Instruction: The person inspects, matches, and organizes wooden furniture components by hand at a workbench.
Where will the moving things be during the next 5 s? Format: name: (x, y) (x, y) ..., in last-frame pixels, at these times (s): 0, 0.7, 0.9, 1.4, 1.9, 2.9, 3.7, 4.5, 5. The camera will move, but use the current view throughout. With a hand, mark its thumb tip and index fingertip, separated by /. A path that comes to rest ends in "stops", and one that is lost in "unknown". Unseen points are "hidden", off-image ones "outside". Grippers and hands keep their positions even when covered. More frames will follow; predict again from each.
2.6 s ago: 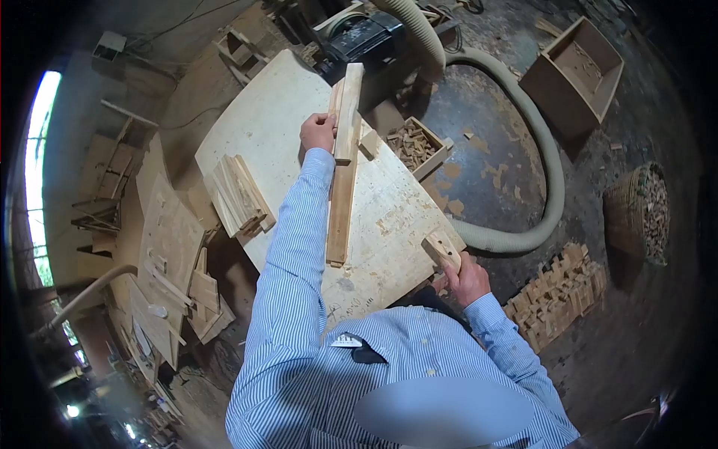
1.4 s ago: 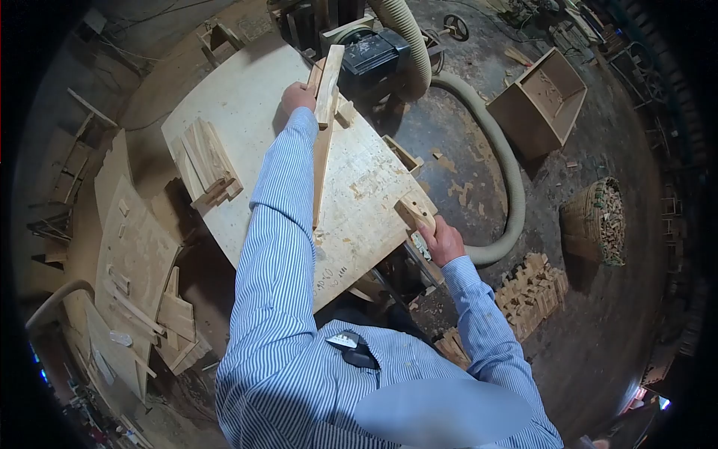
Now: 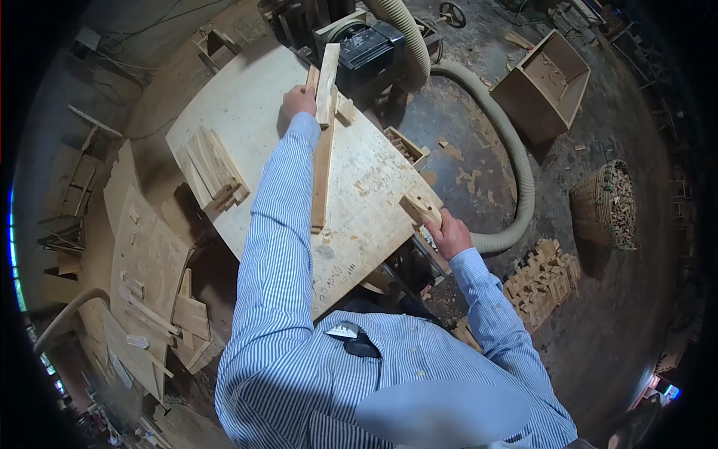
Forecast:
short brown wooden slat: (312, 79) (371, 122) (447, 172) (475, 182) (481, 195) (432, 200) (321, 105) (344, 94) (332, 82)
sliding plywood saw table with fence and handle: (301, 171) (314, 192) (314, 192) (314, 192) (314, 192) (314, 192) (319, 192) (327, 190) (314, 176)
left hand: (312, 88)/(306, 88) (373, 147)/(368, 137) (447, 200)/(442, 188) (470, 208)/(467, 207) (472, 225)/(474, 212) (432, 222)/(435, 199) (320, 113)/(314, 108) (343, 107)/(338, 110) (331, 92)/(327, 94)
right hand: (426, 216)/(438, 220) (470, 227)/(479, 216) (467, 212)/(463, 197) (486, 209)/(473, 209) (489, 240)/(486, 222) (457, 246)/(468, 214) (460, 265)/(472, 249) (467, 270)/(479, 270) (456, 254)/(469, 254)

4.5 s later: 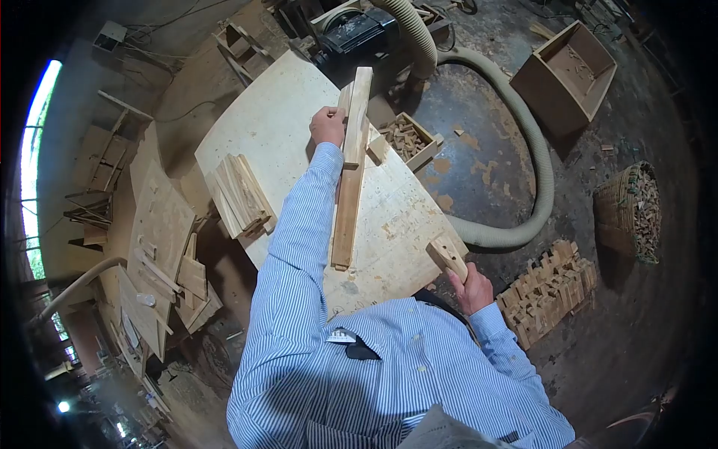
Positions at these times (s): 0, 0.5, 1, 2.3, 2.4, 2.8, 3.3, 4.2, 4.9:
short brown wooden slat: (344, 99) (334, 87) (335, 95) (325, 109) (343, 129) (457, 261) hidden hidden hidden
sliding plywood saw table with fence and handle: (330, 186) (318, 174) (320, 183) (317, 190) (326, 186) (377, 211) (377, 211) (282, 223) (277, 208)
left hand: (343, 111)/(340, 113) (333, 97)/(330, 98) (336, 105)/(332, 106) (326, 119)/(317, 111) (340, 153)/(341, 146) (442, 271)/(447, 257) (400, 266)/(400, 254) (226, 218)/(211, 220) (221, 214)/(226, 210)
right hand: (450, 273)/(464, 274) (439, 256)/(455, 257) (437, 259)/(452, 261) (439, 257)/(454, 258) (444, 253)/(459, 250) (458, 274)/(464, 248) (623, 166)/(611, 156) (440, 276)/(452, 267) (438, 272)/(451, 265)

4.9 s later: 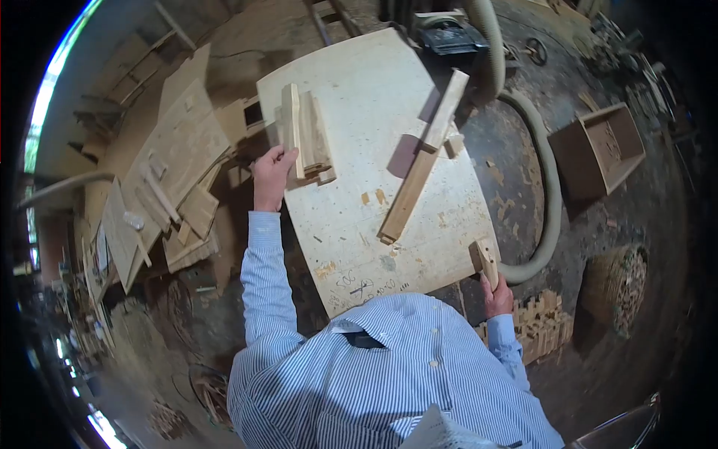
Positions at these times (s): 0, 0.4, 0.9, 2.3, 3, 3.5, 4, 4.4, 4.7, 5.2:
pale wooden slat: (292, 126) (420, 107) (437, 100) (442, 96) (436, 102) (431, 105) (424, 84) (437, 104) (441, 136) (441, 127)
sliding plywood saw table with fence and handle: (376, 166) (411, 161) (441, 160) (470, 164) (420, 181) (406, 193) (391, 148) (403, 186) (417, 212) (406, 199)
left hand: (295, 150)/(297, 148) (420, 128)/(412, 125) (432, 118)/(423, 111) (435, 117)/(427, 104) (430, 122)/(421, 109) (428, 121)/(420, 108) (419, 103)/(411, 93) (427, 124)/(421, 111) (432, 147)/(423, 136) (435, 140)/(428, 138)
right hand: (484, 277)/(492, 274) (489, 270)/(499, 264) (495, 271)/(502, 266) (496, 273)/(504, 277) (483, 272)/(492, 273) (482, 269)/(491, 270) (477, 243)/(487, 248) (484, 270)/(492, 273) (487, 293)/(494, 293) (479, 288)/(487, 290)

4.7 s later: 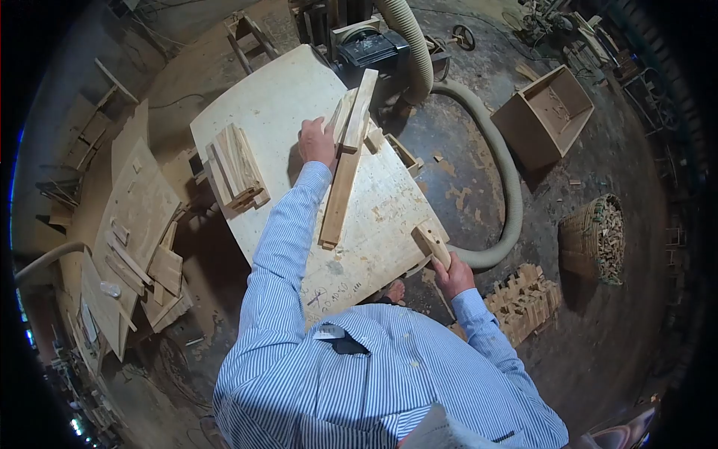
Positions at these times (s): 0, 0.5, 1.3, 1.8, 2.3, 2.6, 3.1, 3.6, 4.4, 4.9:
pale wooden slat: (342, 114) (345, 109) (335, 88) (326, 89) (327, 87) (328, 83) (334, 85) (339, 75) (338, 80) (327, 85)
sliding plywood saw table with fence and handle: (314, 180) (311, 176) (302, 163) (298, 166) (299, 161) (304, 156) (312, 146) (309, 143) (306, 155) (299, 160)
left hand: (334, 126)/(326, 120) (341, 123)/(336, 123) (331, 100)/(325, 101) (325, 100)/(319, 103) (324, 99)/(320, 96) (321, 97)/(312, 88) (326, 99)/(320, 99) (334, 88)/(331, 90) (333, 89)/(329, 92) (327, 91)/(323, 94)
right hand: (435, 260)/(446, 259) (427, 259)/(439, 260) (421, 242)/(434, 243) (419, 237)/(432, 238) (411, 227)/(426, 231) (424, 232)/(438, 235) (430, 228)/(442, 231) (429, 234)/(440, 235) (423, 236)/(436, 239) (419, 237)/(432, 238)

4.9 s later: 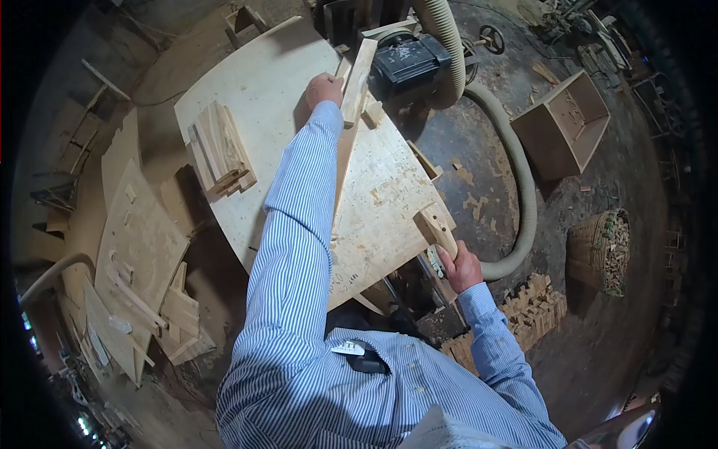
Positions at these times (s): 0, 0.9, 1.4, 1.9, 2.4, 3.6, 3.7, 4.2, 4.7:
pale wooden slat: (342, 72) (355, 64) (350, 71) (357, 64) (358, 62) (348, 68) (347, 69) (345, 63) (350, 61)
left hand: (343, 79)/(337, 82) (353, 77)/(347, 76) (342, 81)/(335, 79) (352, 75)/(349, 79) (353, 70)/(348, 74) (346, 73)/(345, 77) (345, 74)/(344, 78) (346, 73)/(342, 73) (345, 65)/(340, 65)

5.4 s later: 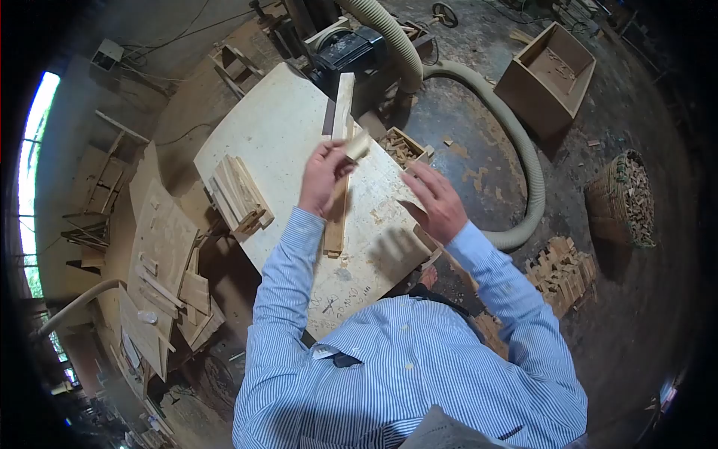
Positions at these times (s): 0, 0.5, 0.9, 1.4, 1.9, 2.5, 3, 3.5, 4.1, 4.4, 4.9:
pale wooden slat: (357, 146) (369, 131) (360, 119) (356, 121) (362, 123) (362, 130) (357, 134) (354, 132) (368, 115) (360, 121) (360, 121)
left hand: (341, 147)/(345, 143) (351, 158)/(341, 150) (358, 154)/(343, 136) (362, 151)/(352, 128) (372, 151)/(355, 129) (373, 155)/(358, 137) (368, 160)/(352, 142) (367, 161)/(353, 141) (381, 129)/(365, 102) (378, 158)/(353, 133) (396, 154)/(366, 134)
right hand: (408, 201)/(407, 173) (372, 130)/(378, 118) (361, 112)/(366, 107) (357, 119)/(363, 113) (445, 217)/(454, 193) (462, 279)/(468, 263) (456, 276)/(461, 262) (458, 275)/(463, 263) (467, 272)/(472, 257) (478, 269)/(485, 254) (494, 263)/(496, 246)

